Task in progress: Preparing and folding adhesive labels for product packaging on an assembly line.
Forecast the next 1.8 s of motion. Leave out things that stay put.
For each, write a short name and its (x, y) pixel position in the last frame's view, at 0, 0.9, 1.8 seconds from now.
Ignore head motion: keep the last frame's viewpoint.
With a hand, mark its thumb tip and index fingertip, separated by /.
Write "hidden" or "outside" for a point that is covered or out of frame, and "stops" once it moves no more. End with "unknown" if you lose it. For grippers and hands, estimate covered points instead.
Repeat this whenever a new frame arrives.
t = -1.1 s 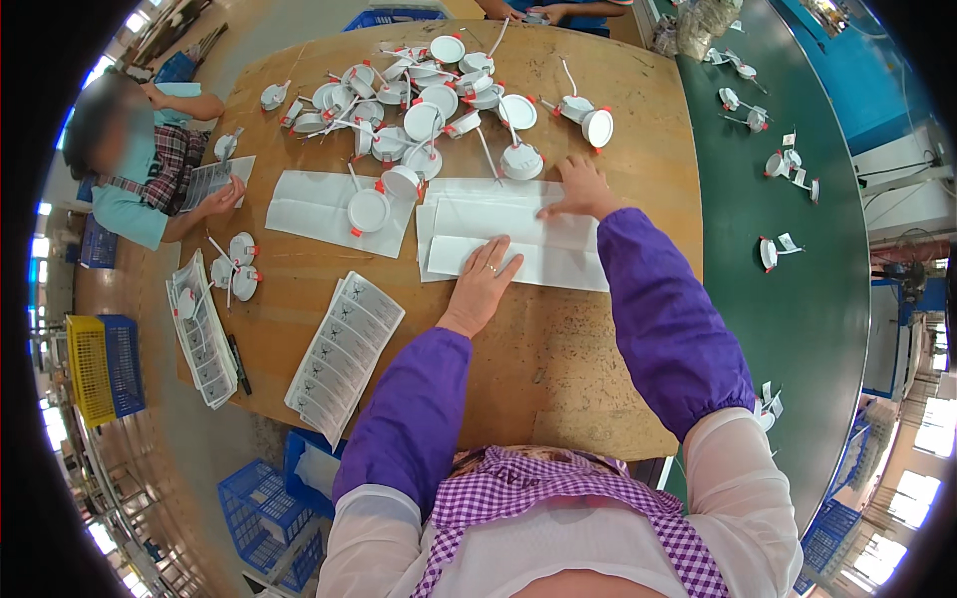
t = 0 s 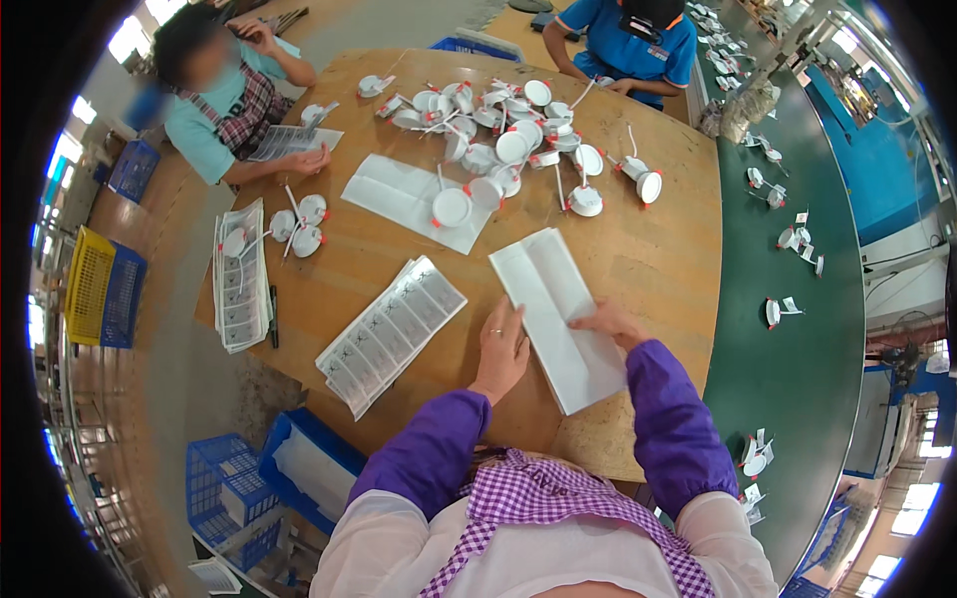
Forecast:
stack of white label backing sheets: (559, 320) (397, 394) (229, 539)
left hand: (525, 340)/(523, 308) (426, 435)/(417, 407) (243, 548)/(237, 541)
right hand: (572, 325)/(575, 315) (430, 401)/(422, 377) (233, 532)/(226, 522)

